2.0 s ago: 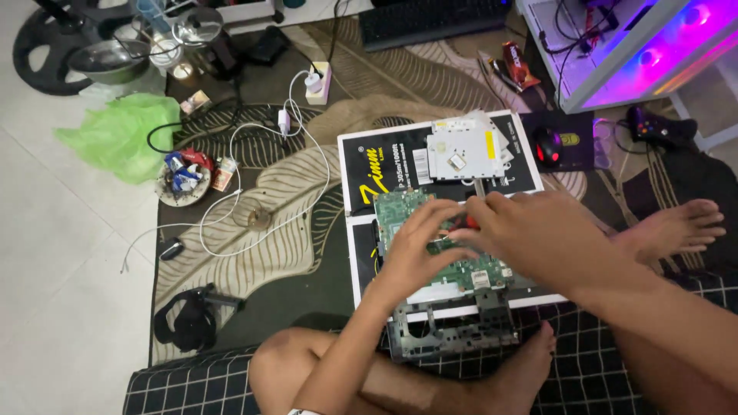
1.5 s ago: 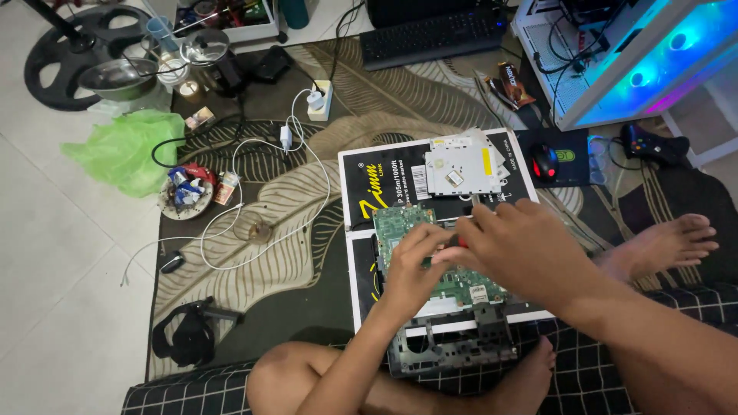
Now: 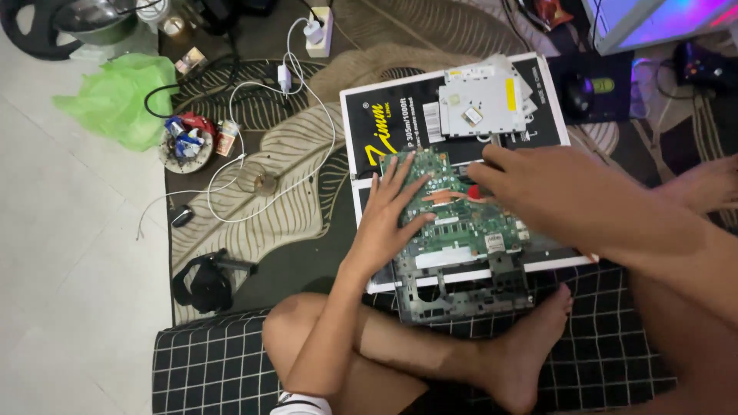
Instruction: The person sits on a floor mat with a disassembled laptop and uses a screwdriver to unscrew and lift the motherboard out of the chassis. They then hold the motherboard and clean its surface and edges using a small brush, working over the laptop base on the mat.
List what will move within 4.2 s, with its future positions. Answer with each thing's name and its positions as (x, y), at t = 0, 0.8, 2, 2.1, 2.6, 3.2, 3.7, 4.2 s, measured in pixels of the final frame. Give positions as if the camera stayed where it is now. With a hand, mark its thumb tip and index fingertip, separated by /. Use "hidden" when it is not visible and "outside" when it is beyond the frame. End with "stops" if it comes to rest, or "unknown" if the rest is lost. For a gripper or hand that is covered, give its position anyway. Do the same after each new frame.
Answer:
red and black screwdriver: (475, 193) (471, 200) (466, 203) (465, 203) (465, 202) (465, 200) (490, 193) (582, 125)
left hand: (435, 218)/(429, 177) (434, 214)/(428, 176) (416, 192)/(406, 158) (417, 191)/(406, 158) (417, 191)/(405, 158) (416, 192)/(405, 159) (416, 191)/(404, 158) (409, 185)/(399, 157)
right hand: (497, 204)/(480, 172) (489, 209)/(492, 195) (494, 211)/(479, 195) (482, 213)/(479, 197) (505, 204)/(493, 205) (480, 210)/(483, 197) (501, 201)/(500, 176) (594, 132)/(604, 113)

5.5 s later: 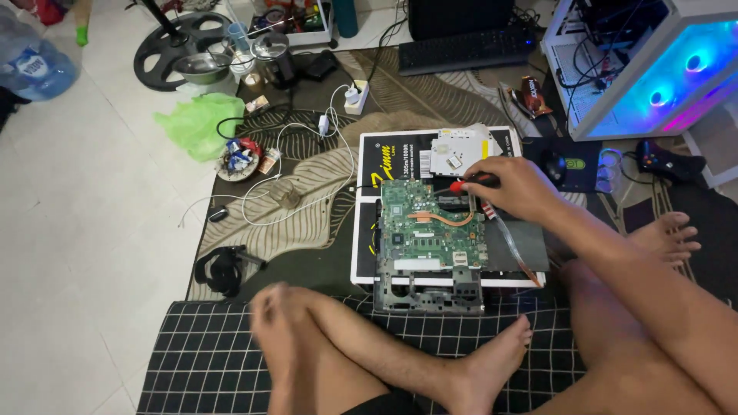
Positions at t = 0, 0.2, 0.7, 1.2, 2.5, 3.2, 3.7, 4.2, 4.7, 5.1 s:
red and black screwdriver: (462, 186) (470, 188) (481, 182) (490, 171) (417, 174) (427, 175) stops
toothbrush with red and white bristles: (511, 244) (511, 244) (511, 244) (511, 244) (511, 244) (504, 235) (509, 226) (516, 203) (526, 179) (534, 178)
left hand: (283, 294)/(284, 288) (235, 367)/(215, 373) (375, 343)/(368, 340) (416, 348)/(403, 362) (415, 344)/(416, 351) (393, 205)/(374, 195) (392, 201)/(377, 190) (383, 185)/(371, 183) (386, 205)/(389, 201) (378, 204)/(385, 197)
right hand: (468, 189)/(469, 179) (478, 193)/(475, 182) (494, 186)/(492, 175) (513, 161)/(518, 172) (444, 180)/(442, 171) (492, 242)/(507, 238) (506, 224)/(507, 215) (515, 196)/(501, 184) (533, 196)/(523, 178) (535, 194)/(533, 173)

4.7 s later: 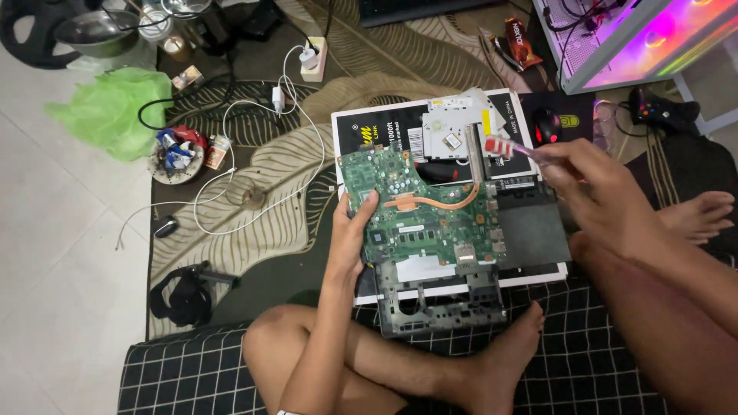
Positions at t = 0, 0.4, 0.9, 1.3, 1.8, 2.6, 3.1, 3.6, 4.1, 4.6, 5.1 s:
green laptop motherboard: (419, 213) (414, 221) (427, 229) (433, 227) (428, 219) (424, 220) (431, 217) (441, 212) (424, 228) (423, 252) (410, 247)
toothbrush with red and white bristles: (548, 160) (550, 152) (533, 166) (538, 153) (486, 193) (539, 136) (557, 132) (525, 154) (481, 195) (484, 203) (501, 182)
left hand: (373, 198)/(374, 190) (361, 198)/(368, 186) (379, 206)/(383, 195) (386, 208)/(389, 197) (383, 205)/(385, 199) (376, 207)/(376, 194) (380, 207)/(383, 194) (389, 207)/(369, 174) (457, 234)/(437, 186) (429, 216)/(440, 191) (416, 224)/(417, 185)
right hand: (553, 178)/(538, 155) (551, 172)/(548, 147) (529, 181)/(518, 158) (548, 173)/(533, 153) (532, 211)/(491, 188) (575, 151)/(554, 131) (561, 153)/(548, 143) (502, 188)/(500, 178) (457, 208)/(456, 214) (520, 216)/(504, 194) (540, 184)/(517, 170)

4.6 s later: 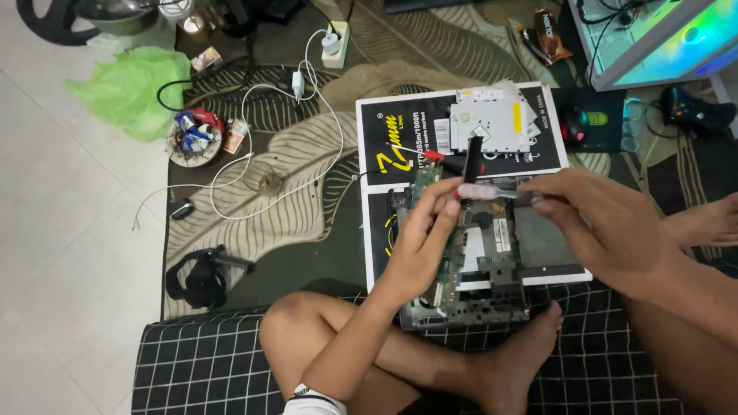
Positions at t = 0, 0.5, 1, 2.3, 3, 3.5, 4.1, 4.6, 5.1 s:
green laptop motherboard: (443, 244) (430, 239) (425, 227) (420, 223) (417, 219) (422, 224) (427, 241) stops
toothbrush with red and white bristles: (525, 195) (544, 173) (521, 186) (542, 158) (555, 145) (537, 175) (525, 179) (515, 187) (532, 177)
left hand: (454, 208)/(465, 184) (442, 215)/(443, 176) (455, 224)/(451, 187) (467, 233)/(462, 201) (465, 223)/(459, 191) (471, 227)/(468, 197) (470, 224)/(469, 191) (470, 224)/(468, 195) (466, 222)/(460, 188)
right hand: (546, 211)/(532, 189) (568, 180)/(546, 165) (548, 191)/(515, 177) (576, 178)/(545, 156) (574, 164)/(555, 142) (548, 173)/(525, 159) (541, 194)/(506, 167) (542, 205)/(499, 181) (558, 190)/(517, 162)

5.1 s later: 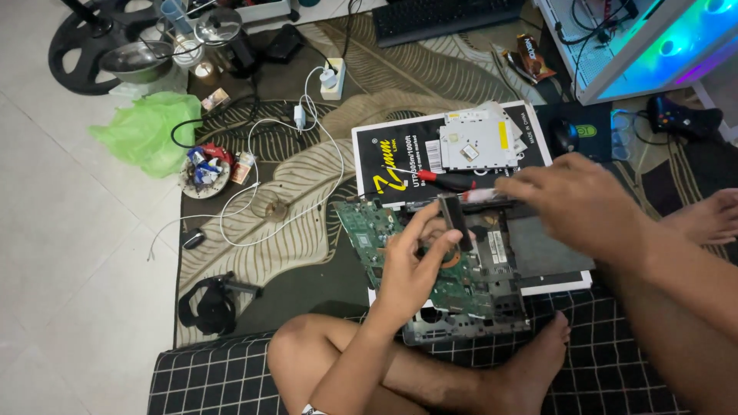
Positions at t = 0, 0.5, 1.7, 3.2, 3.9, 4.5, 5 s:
green laptop motherboard: (415, 261) (416, 259) (416, 261) (397, 259) (403, 256) stops
toothbrush with red and white bristles: (517, 191) (498, 218) (500, 218) (524, 176) (516, 192) (504, 233) (517, 194)
left hand: (455, 238)/(447, 206) (450, 241)/(447, 199) (446, 235)/(445, 205) (454, 233)/(445, 202) (458, 241)/(447, 199) (447, 248)/(444, 190) (462, 255)/(458, 197)
right hand: (543, 203)/(501, 178) (529, 226)/(482, 212) (519, 228)/(481, 220) (565, 169)/(521, 166) (547, 204)/(508, 186) (532, 241)/(494, 228) (552, 201)/(513, 185)

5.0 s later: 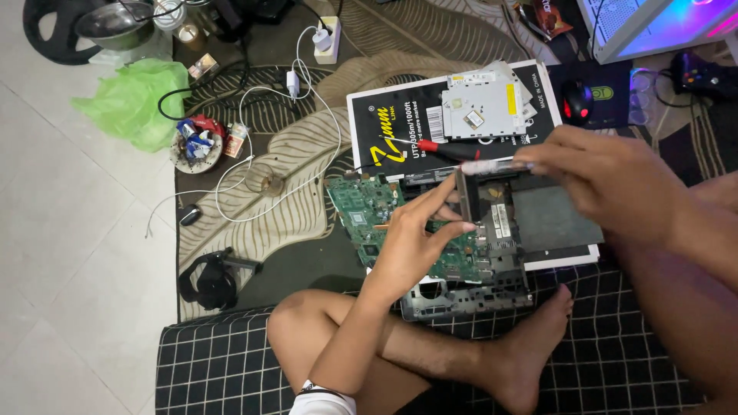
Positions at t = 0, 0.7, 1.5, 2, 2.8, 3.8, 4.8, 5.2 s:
green laptop motherboard: (406, 231) (387, 221) (304, 333) (228, 371) (455, 175) (590, 370) (494, 227) (492, 242)
toothbrush with red and white bristles: (526, 165) (577, 114) outside outside hidden (720, 287) (670, 244) (529, 197)
left hand: (466, 232)/(461, 171) (442, 221)/(425, 161) (254, 322)/(160, 258) outside outside/(426, 40) (588, 222)/(707, 153) (434, 207)/(446, 180) (439, 208)/(452, 187)
right hand: (564, 172)/(521, 156) (602, 127)/(581, 109) outside outside (609, 296)/(669, 227) (637, 305)/(663, 294) (655, 258)/(636, 242) (551, 202)/(537, 183)

